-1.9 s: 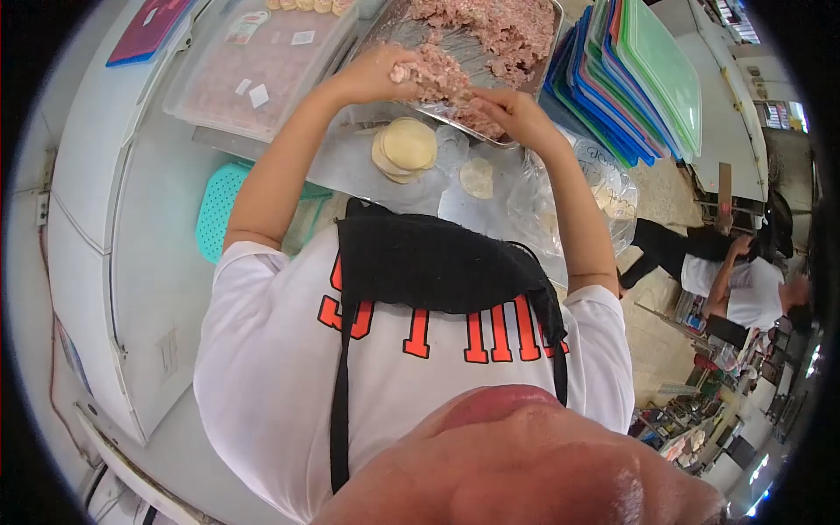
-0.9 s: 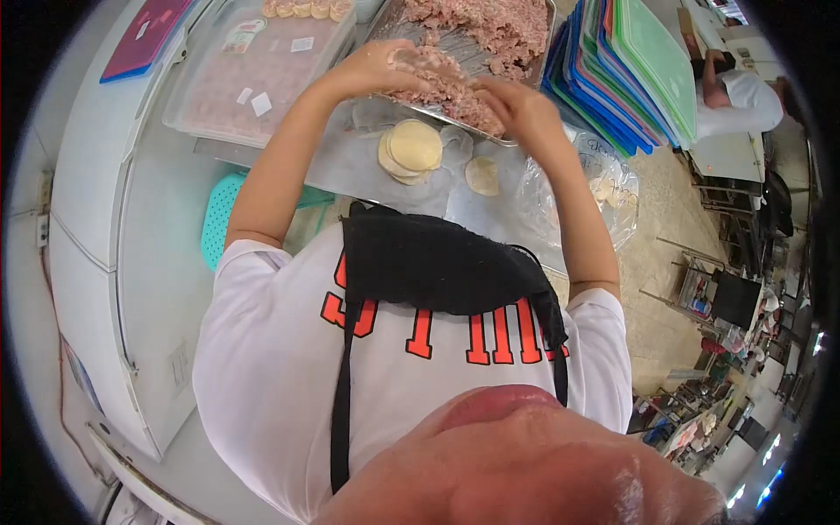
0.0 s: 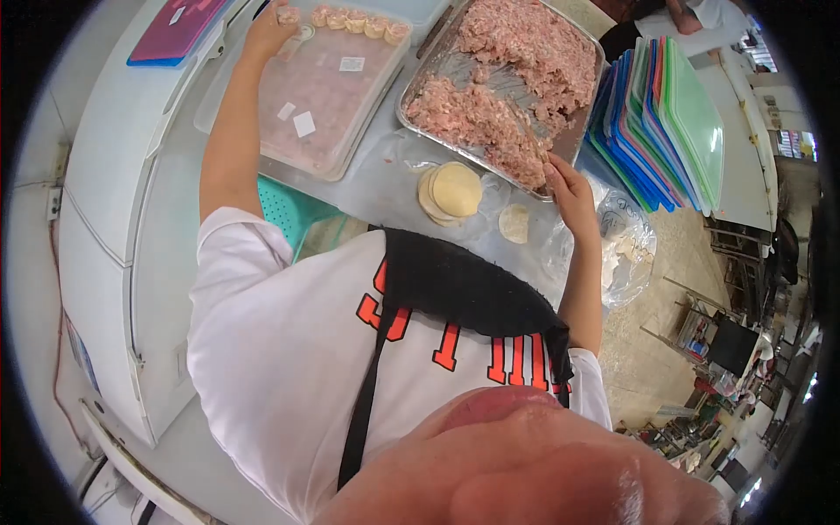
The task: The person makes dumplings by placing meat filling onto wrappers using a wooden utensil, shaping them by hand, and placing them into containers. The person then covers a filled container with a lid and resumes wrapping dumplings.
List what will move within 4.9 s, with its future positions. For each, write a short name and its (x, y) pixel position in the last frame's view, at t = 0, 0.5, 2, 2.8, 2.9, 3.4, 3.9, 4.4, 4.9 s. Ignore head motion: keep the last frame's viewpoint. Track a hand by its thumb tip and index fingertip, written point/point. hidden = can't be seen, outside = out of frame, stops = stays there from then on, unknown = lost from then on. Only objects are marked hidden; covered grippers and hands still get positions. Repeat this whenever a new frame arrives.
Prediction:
wooden spatula: (537, 144) (537, 159) (511, 156) (503, 135) (489, 139) (508, 158) (512, 145) (500, 138) (513, 168)
meat dumpling: (287, 16) (305, 10) hidden (305, 17) stops
round dumpling wrapper with filling: (457, 189) (457, 189) (443, 147) (446, 111) (454, 106) (424, 101) (454, 116) (450, 109) (472, 132)
left hand: (296, 20)/outside (306, 14)/outside (439, 135)/(448, 126) (411, 68)/(459, 78) (422, 65)/(462, 81) (441, 116)/(431, 57) (475, 142)/(477, 116) (472, 135)/(462, 110) (488, 158)/(488, 126)
right hand: (548, 165)/(545, 154) (551, 171)/(552, 161) (523, 163)/(521, 170) (540, 164)/(543, 152) (528, 164)/(530, 151) (528, 164)/(530, 171) (554, 172)/(549, 154) (519, 162)/(518, 148) (536, 189)/(529, 170)

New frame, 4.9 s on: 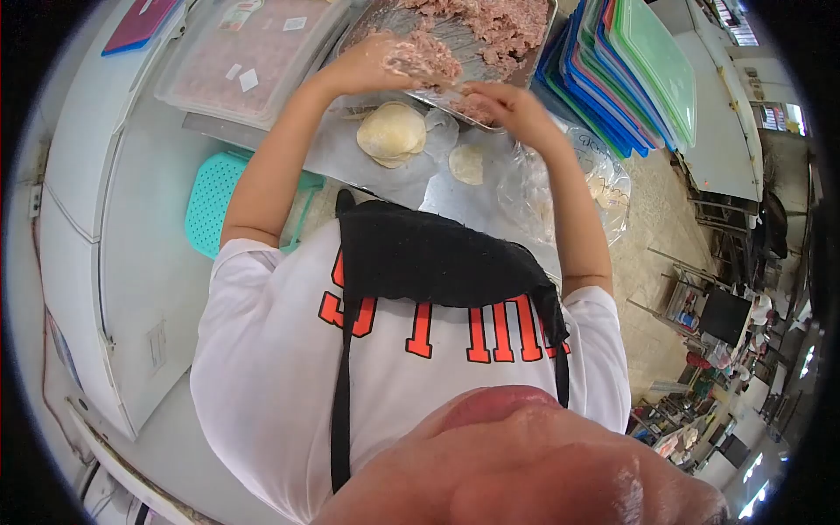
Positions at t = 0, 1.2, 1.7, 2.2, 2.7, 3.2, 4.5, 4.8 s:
wooden spatula: (444, 85) (379, 51) (434, 53) (488, 97) (473, 110) (485, 118) (413, 44) (412, 48)
round dumpling wrapper with filling: (402, 60) (275, 21) outside outside outside stops
round dumpling wrapper: (392, 131) (392, 131) (392, 131) (392, 131) (404, 129) (399, 126) (387, 31) (395, 29)
left hand: (416, 79)/(417, 52) (272, 40)/(284, 16) outside outside (390, 143)/(402, 124) (398, 117)/(392, 117) outside/(395, 4) outside/(401, 2)
right hand: (469, 102)/(463, 88) (383, 62)/(394, 53) (435, 80)/(440, 76) (515, 111)/(526, 116) (494, 117)/(497, 120) (507, 129)/(511, 132) (448, 75)/(451, 65) (446, 77)/(450, 62)

